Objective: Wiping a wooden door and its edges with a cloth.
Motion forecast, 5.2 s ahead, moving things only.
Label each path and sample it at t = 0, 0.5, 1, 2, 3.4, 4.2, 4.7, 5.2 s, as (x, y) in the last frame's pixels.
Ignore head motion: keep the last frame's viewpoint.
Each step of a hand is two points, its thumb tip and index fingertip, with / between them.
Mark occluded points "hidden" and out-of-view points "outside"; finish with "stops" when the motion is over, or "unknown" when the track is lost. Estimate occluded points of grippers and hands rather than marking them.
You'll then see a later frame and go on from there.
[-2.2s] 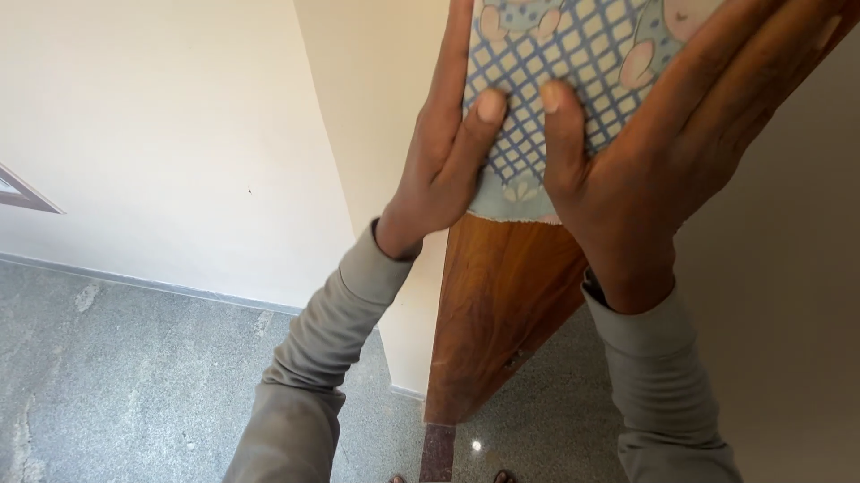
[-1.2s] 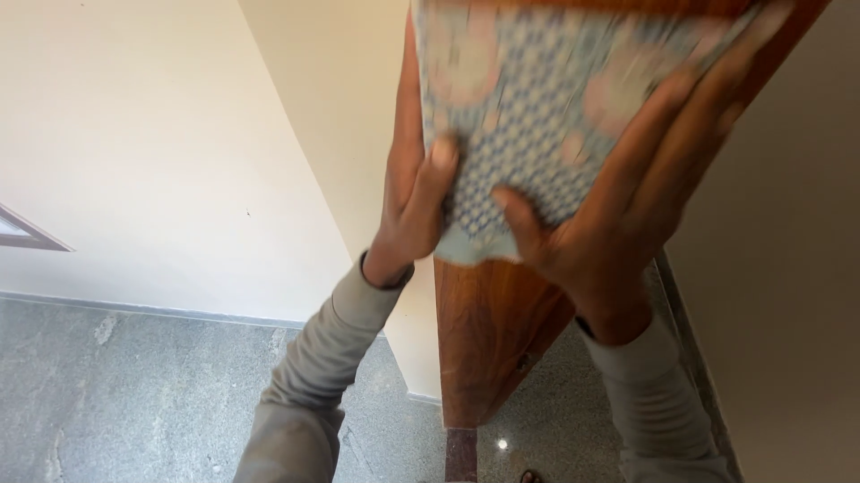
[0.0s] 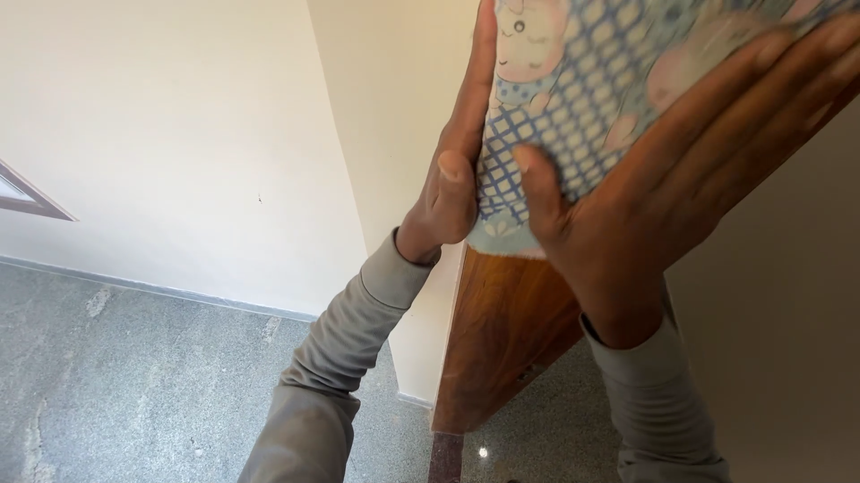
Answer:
blue checked cloth with bear print: (585, 101) (536, 94) (495, 218) (401, 228) (424, 182) (404, 195) (435, 162) (487, 153)
left hand: (451, 171)/(482, 41) (498, 111)/outside (474, 234)/(399, 156) (441, 287)/(382, 223) (432, 222)/(376, 179) (388, 250)/(341, 186) (416, 214)/(359, 140) (450, 188)/(413, 124)
right hand: (538, 156)/(746, 61) (508, 144)/(683, 40) (515, 256)/(613, 168) (472, 199)/(489, 127) (450, 224)/(424, 170) (420, 266)/(476, 200) (437, 245)/(495, 170) (462, 206)/(541, 143)

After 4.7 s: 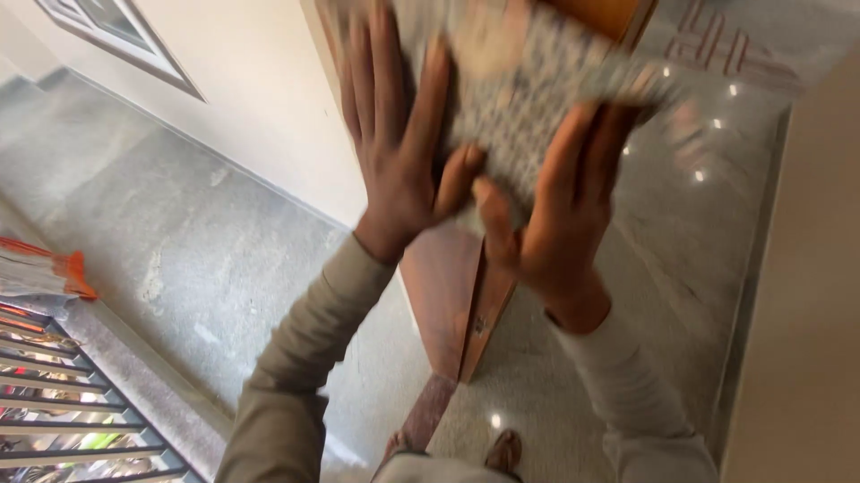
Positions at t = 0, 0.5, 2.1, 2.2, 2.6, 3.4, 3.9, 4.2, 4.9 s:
blue checked cloth with bear print: (511, 94) (573, 97) (533, 421) (519, 422) (541, 394) (645, 414) (785, 426) (813, 336) (764, 158)
left hand: (475, 147)/(435, 53) (520, 131)/(498, 47) (438, 400)/(442, 382) (439, 398)/(440, 384) (481, 378)/(495, 368) (667, 391)/(682, 378) (748, 348)/(744, 353) (771, 271)/(763, 276) (706, 137)/(705, 135)
right hand: (490, 188)/(576, 115) (528, 153)/(641, 97) unknown

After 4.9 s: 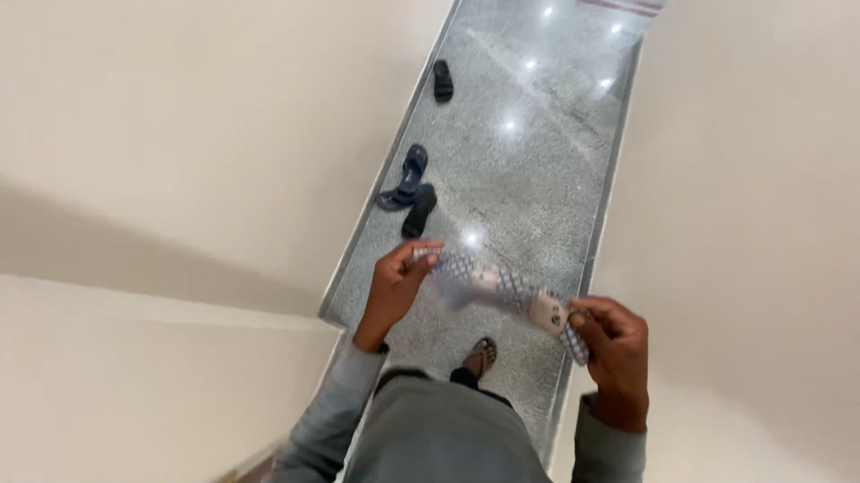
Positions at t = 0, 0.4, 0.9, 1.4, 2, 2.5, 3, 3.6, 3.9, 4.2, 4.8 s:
blue checked cloth with bear print: (500, 288) (497, 190) (517, 59) (524, 47) (466, 82) (384, 199) (310, 253) (217, 316) (150, 324) (14, 331) outside
left hand: (436, 262)/(441, 251) (486, 199)/(454, 158) (509, 73)/(512, 75) (506, 32)/(514, 38) (488, 57)/(460, 56) (366, 243)/(364, 241) (312, 298)/(308, 302) (188, 392)/(191, 384) (115, 401)/(101, 397) (76, 369)/(37, 376) outside
right hand: (578, 321)/(573, 307) (527, 171)/(530, 160) (538, 64)/(540, 45) (528, 26)/(525, 35) (471, 87)/(460, 87) (383, 155)/(371, 156) (312, 204)/(308, 207) (226, 265)/(226, 270) (187, 265)/(194, 256) (74, 325)/(81, 288) outside/(4, 338)

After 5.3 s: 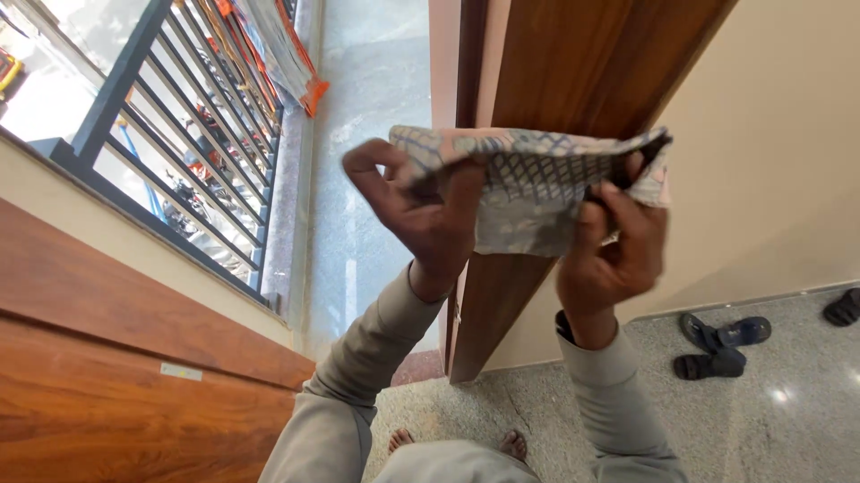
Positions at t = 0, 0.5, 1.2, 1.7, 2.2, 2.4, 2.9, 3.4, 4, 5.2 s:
blue checked cloth with bear print: (535, 181) (522, 104) (488, 186) (487, 180) (454, 146) (455, 82) (482, 109) (514, 159) (495, 115) (478, 331)
wooden door with metal handle: (121, 416) (121, 416) (121, 416) (121, 416) (121, 416) (121, 416) (121, 416) (121, 416) (121, 416) (79, 405)
left hand: (478, 155)/(404, 149) (515, 241)/(490, 128) (496, 244)/(472, 179) (497, 249)/(469, 189) (474, 224)/(443, 157) (488, 191)/(441, 106) (503, 213)/(468, 123) (536, 238)/(515, 166) (527, 195)/(509, 114) outside
right hand: (608, 205)/(614, 193) (500, 151)/(557, 95) (489, 170)/(520, 131) (479, 176)/(521, 129) (461, 118)/(502, 69) (467, 115)/(504, 67) (489, 96)/(544, 46) (483, 108)/(534, 58) (482, 120)/(521, 69) (495, 316)/(491, 308)

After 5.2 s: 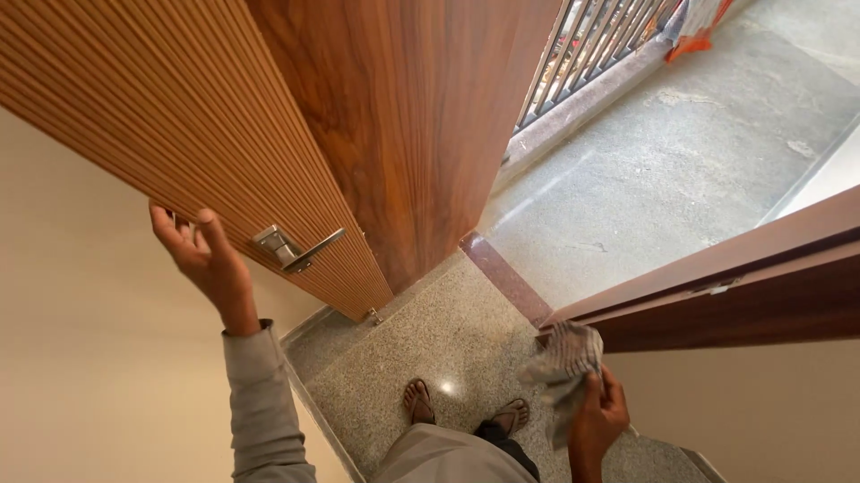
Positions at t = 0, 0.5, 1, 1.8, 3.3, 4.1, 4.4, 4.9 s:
blue checked cloth with bear print: (564, 369) (504, 405) (536, 443) (463, 373) (413, 215) (306, 189) (274, 208) (307, 229)
wooden door with metal handle: (316, 127) (259, 199) (290, 274) (349, 167) (332, 68) stops
left hand: (204, 214)/(156, 196) (112, 227)/(89, 218) (251, 328)/(211, 327) (439, 240)/(381, 206) (318, 199)/(353, 168) (302, 171)/(306, 166) (282, 211)/(316, 186) (310, 241)/(319, 238)
right hand: (593, 377)/(594, 368) (530, 409)/(533, 395) (563, 458)/(568, 445) (483, 386)/(491, 377) (385, 239)/(385, 228) (318, 214)/(328, 205) (307, 213)/(314, 200) (317, 208)/(325, 200)

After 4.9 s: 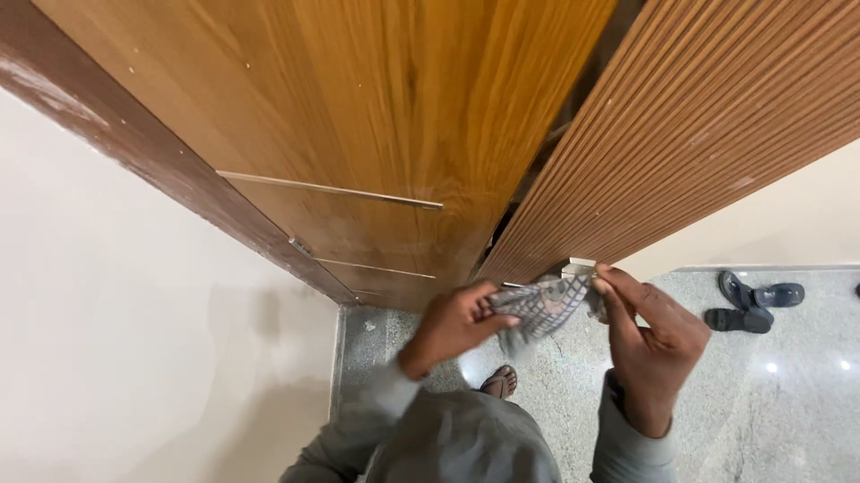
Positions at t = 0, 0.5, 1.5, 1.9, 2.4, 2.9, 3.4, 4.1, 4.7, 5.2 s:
blue checked cloth with bear print: (540, 309) (548, 271) (547, 119) (563, 89) (565, 58) (560, 91) (582, 79) (659, 48) outside (633, 8)
wooden door with metal handle: (443, 134) (443, 134) (455, 21) (516, 40) stops
left hand: (513, 319)/(500, 310) (456, 239)/(467, 227) (503, 177)/(495, 153) (538, 134)/(523, 86) (538, 113)/(507, 52) (533, 138)/(494, 80) (543, 126)/(515, 66) (604, 95)/(606, 48) (661, 44)/outside (566, 69)/(545, 7)
right hand: (605, 276)/(617, 259) (656, 251)/(658, 239) (560, 146)/(585, 125) (557, 119)/(604, 89) (571, 94)/(634, 33) (578, 129)/(628, 75) (583, 113)/(653, 74) (638, 88)/(724, 41) (688, 49)/outside (603, 52)/outside

